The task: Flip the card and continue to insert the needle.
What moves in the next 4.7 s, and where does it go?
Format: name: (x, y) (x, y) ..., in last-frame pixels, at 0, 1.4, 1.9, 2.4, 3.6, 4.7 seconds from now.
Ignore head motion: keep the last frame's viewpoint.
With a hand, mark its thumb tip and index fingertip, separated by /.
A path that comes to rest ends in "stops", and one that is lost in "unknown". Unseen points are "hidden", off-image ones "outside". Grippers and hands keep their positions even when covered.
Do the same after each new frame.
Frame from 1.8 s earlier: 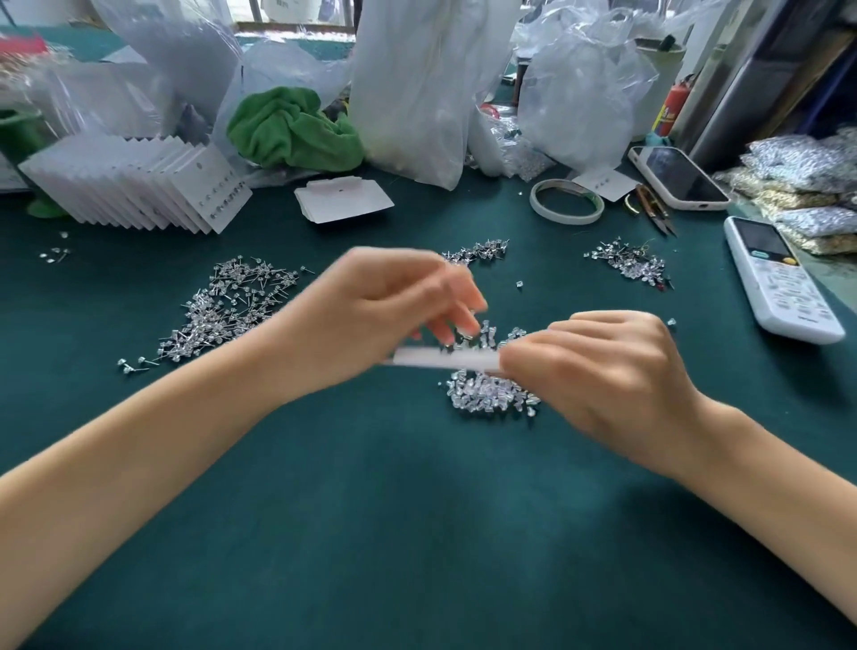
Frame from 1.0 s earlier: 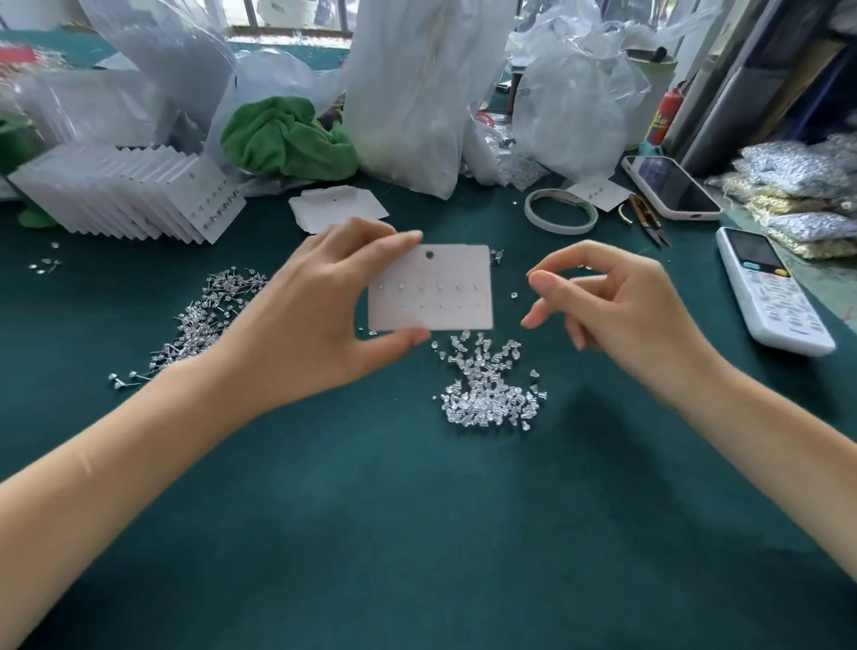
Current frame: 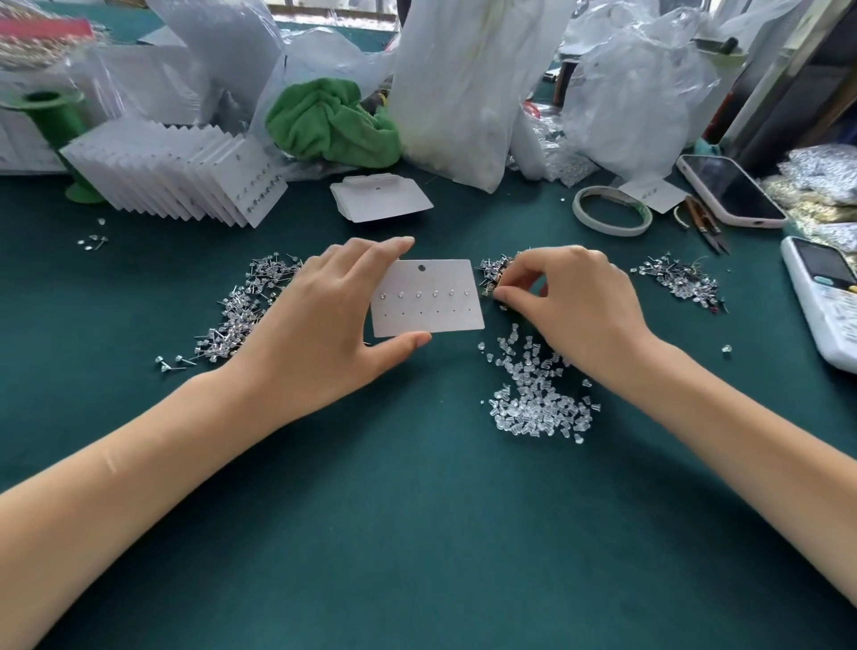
white earring display card: (426, 296) (466, 332) (463, 330) (460, 325) (464, 330) (470, 327)
silver rhinestone stud earring: hidden hidden hidden (491, 279) (442, 336) (448, 330)
left hand: (426, 338)/(407, 244) (485, 381)/(451, 226) (482, 374)/(449, 241) (479, 369)/(448, 238) (484, 369)/(457, 245) (493, 370)/(465, 240)
right hand: (492, 284)/(497, 289) (476, 260)/(470, 264) (495, 285)/(499, 283) (490, 274)/(492, 267) (445, 336)/(441, 324) (453, 333)/(451, 330)

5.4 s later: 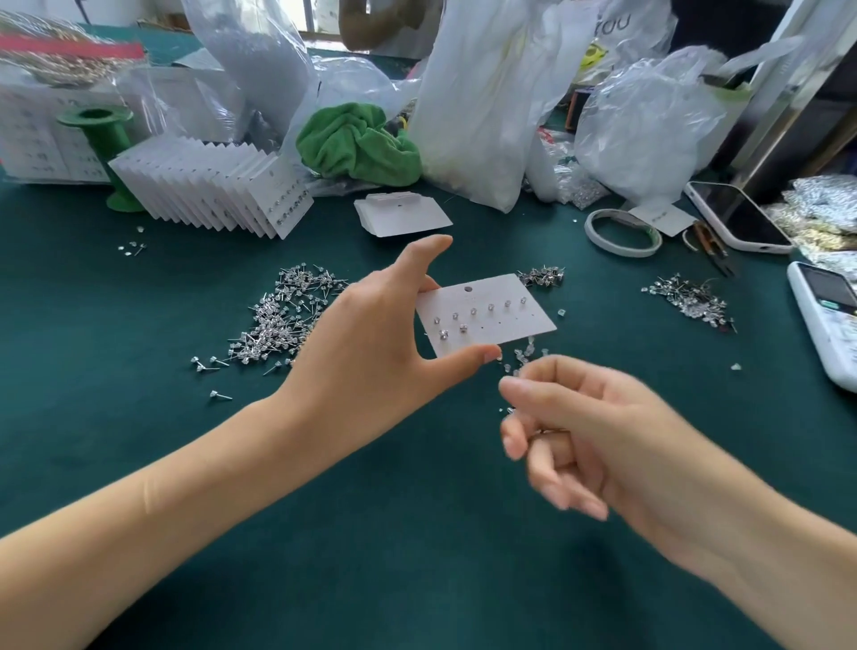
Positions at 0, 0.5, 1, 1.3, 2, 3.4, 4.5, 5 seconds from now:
white earring display card: (482, 314) (517, 331) (539, 332) (556, 322) (586, 451) (539, 497) (541, 505) (540, 494)
silver rhinestone stud earring: (443, 334) (477, 358) hidden hidden hidden hidden hidden hidden
left hand: (505, 357)/(459, 232) (540, 373)/(465, 306) (518, 385)/(468, 321) (545, 379)/(488, 312) (501, 358)/(510, 350) (547, 406)/(546, 413) (562, 425)/(555, 426) (557, 409)/(551, 411)
right hand: (485, 409)/(514, 405) (491, 365)/(499, 342) (496, 373)/(497, 347) (523, 371)/(514, 339) (580, 403)/(572, 410) (558, 414)/(532, 426) (552, 419)/(543, 437) (555, 414)/(546, 433)

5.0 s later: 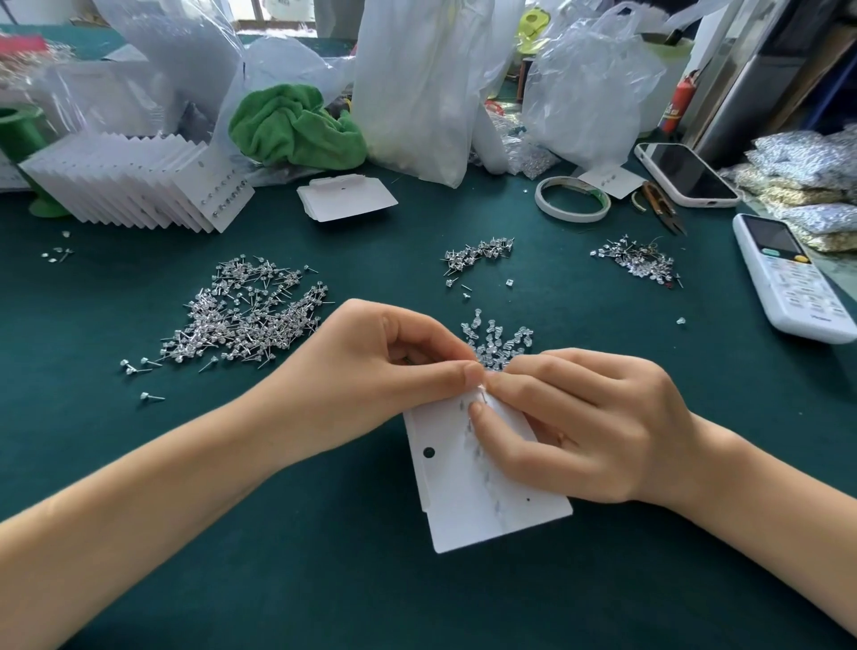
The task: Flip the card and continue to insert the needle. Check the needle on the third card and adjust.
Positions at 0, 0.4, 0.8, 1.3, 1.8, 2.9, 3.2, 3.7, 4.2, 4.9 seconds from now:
white earring display card: (482, 462) (480, 467) (480, 477) (585, 278) (600, 252) (493, 431) (490, 431) (492, 434) (488, 421) (479, 433)
left hand: (489, 375)/(486, 378) (484, 386)/(478, 392) (483, 394)/(477, 398) (435, 337)/(445, 334) (454, 341)/(461, 340) (493, 370)/(498, 378) (490, 374)/(496, 377) (487, 376)/(496, 379) (487, 368)/(488, 367) (485, 368)/(485, 374)
right hand: (498, 382)/(481, 400) (492, 383)/(479, 405) (489, 386)/(477, 408) (530, 314)/(544, 297) (539, 301)/(554, 281) (508, 359)/(516, 386) (508, 358)/(516, 386) (515, 362)/(521, 389) (508, 353)/(516, 381) (509, 365)/(518, 392)

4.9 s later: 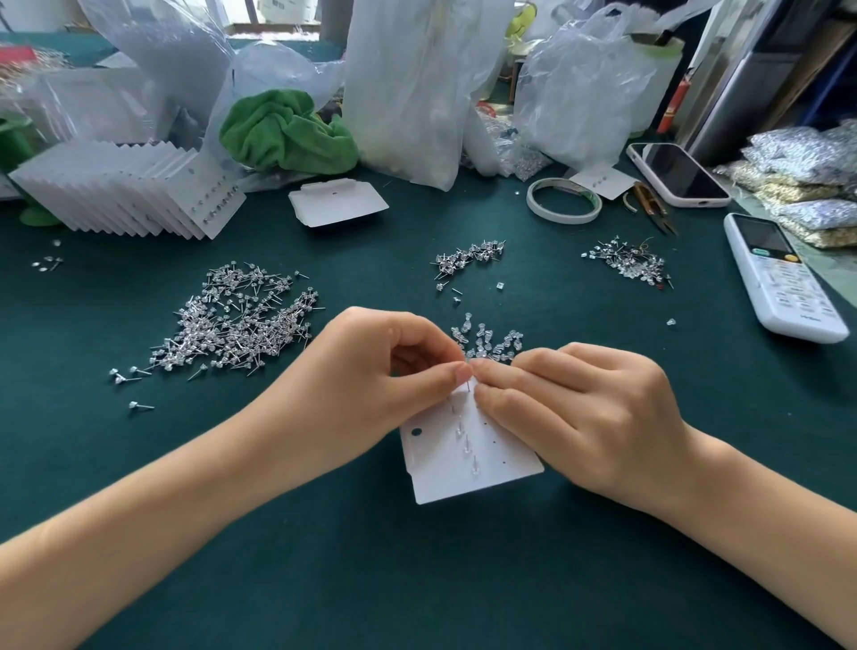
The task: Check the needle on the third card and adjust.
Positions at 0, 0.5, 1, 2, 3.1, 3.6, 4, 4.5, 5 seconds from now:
white earring display card: (467, 438) (465, 441) (467, 443) (476, 388) (387, 295) (368, 299) (370, 305) (380, 308) (381, 312)
silver rhinestone stud earring: hidden hidden hidden hidden (342, 311) (330, 320) (334, 325) (342, 328) (346, 330)
silver rhinestone stud earring: hidden hidden hidden hidden (362, 308) (347, 315) (351, 321) (362, 325) (364, 327)
silver rhinestone stud earring: hidden hidden hidden hidden hidden hidden (431, 289) (378, 310) (382, 316)
left hand: (472, 373)/(472, 379) (472, 387)/(472, 387) (475, 394)/(474, 395) (453, 285)/(467, 304) (396, 335)/(392, 238) (373, 334)/(357, 242) (378, 342)/(363, 246) (395, 351)/(370, 234) (394, 352)/(372, 242)
right hand: (496, 369)/(506, 396) (496, 369)/(506, 400) (495, 371)/(508, 403) (517, 344)/(513, 374) (479, 266)/(494, 271) (429, 284)/(441, 282) (430, 275)/(436, 280) (378, 310)/(377, 301) (380, 314)/(378, 316)

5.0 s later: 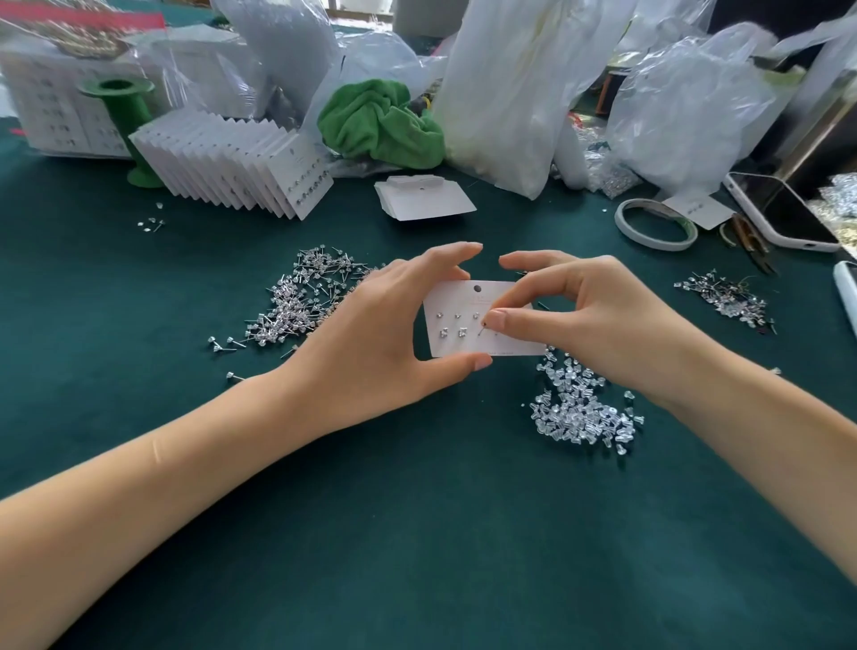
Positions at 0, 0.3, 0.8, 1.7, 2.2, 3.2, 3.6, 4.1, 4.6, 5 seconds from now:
white earring display card: (482, 319) (482, 314) (483, 313) (486, 328) (484, 322) (486, 288) (496, 297) (499, 297) (507, 292) (553, 248)
silver rhinestone stud earring: (443, 332) (443, 329) (442, 327) (445, 337) (443, 334) (441, 310) (450, 321) (451, 326) (457, 327) (497, 295)
silver rhinestone stud earring: (462, 331) (462, 328) (463, 324) (464, 337) (463, 335) (462, 305) (471, 317) (474, 321) (480, 322) (522, 287)
silver rhinestone stud earring: (483, 323) (485, 323) (484, 326) (483, 337) (483, 335) (483, 301) (492, 311) (494, 315) hidden hidden
silver rhinestone stud earring: hidden hidden hidden (548, 267) (510, 327) (508, 298) hidden hidden hidden hidden
left hand: (492, 362)/(481, 247) (494, 357)/(481, 242) (495, 352)/(480, 240) (493, 372)/(486, 254) (496, 368)/(487, 247) (502, 338)/(469, 206) (507, 353)/(486, 215) (521, 352)/(489, 215) (515, 345)/(493, 214) (524, 338)/(471, 157)
right hand: (481, 321)/(479, 323) (484, 320)/(484, 321) (535, 268)/(544, 269) (548, 270)/(551, 269) (517, 316)/(521, 316) (520, 307)/(493, 313) (513, 311)/(492, 318) (505, 316)/(487, 320) (507, 318)/(498, 307) (562, 288)/(570, 253)

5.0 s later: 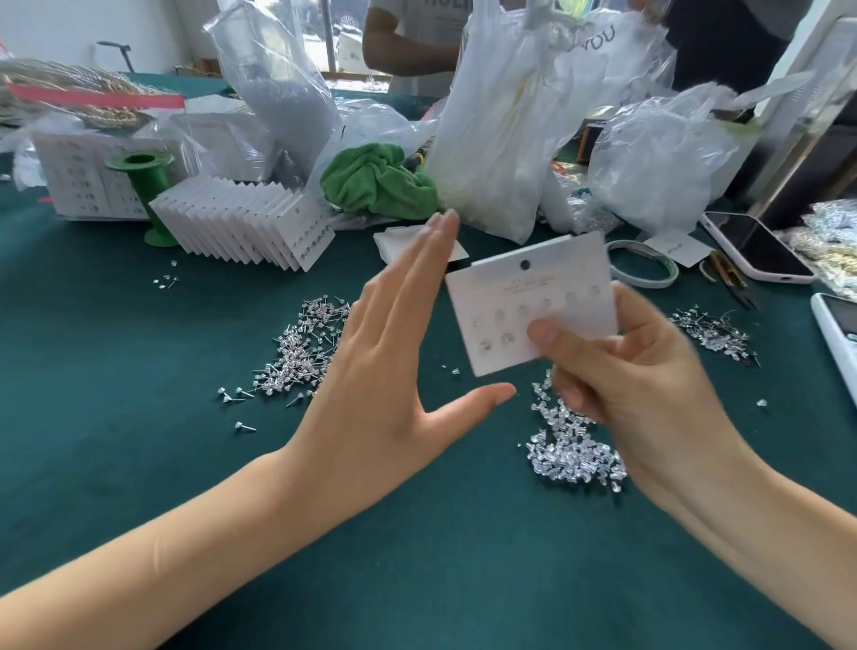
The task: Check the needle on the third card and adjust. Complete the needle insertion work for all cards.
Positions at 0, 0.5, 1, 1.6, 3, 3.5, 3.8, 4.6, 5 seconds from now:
white earring display card: (533, 303) (578, 490) (574, 489) (567, 516) (571, 523) (570, 524) (575, 526) (569, 511) (567, 506)
left hand: (513, 383)/(456, 225) (531, 405)/(541, 392) (526, 401)/(530, 398) (560, 423)/(561, 427) (590, 467)/(586, 472) (594, 472)/(590, 480) (589, 476)/(586, 482) (607, 465)/(591, 467) (589, 463)/(581, 470)
right hand: (542, 339)/(548, 306) (611, 457)/(609, 467) (606, 453)/(606, 463) (592, 483)/(586, 485) (587, 477)/(582, 484) (589, 480)/(583, 490) (589, 483)/(587, 490) (591, 469)/(583, 473) (588, 464)/(582, 474)

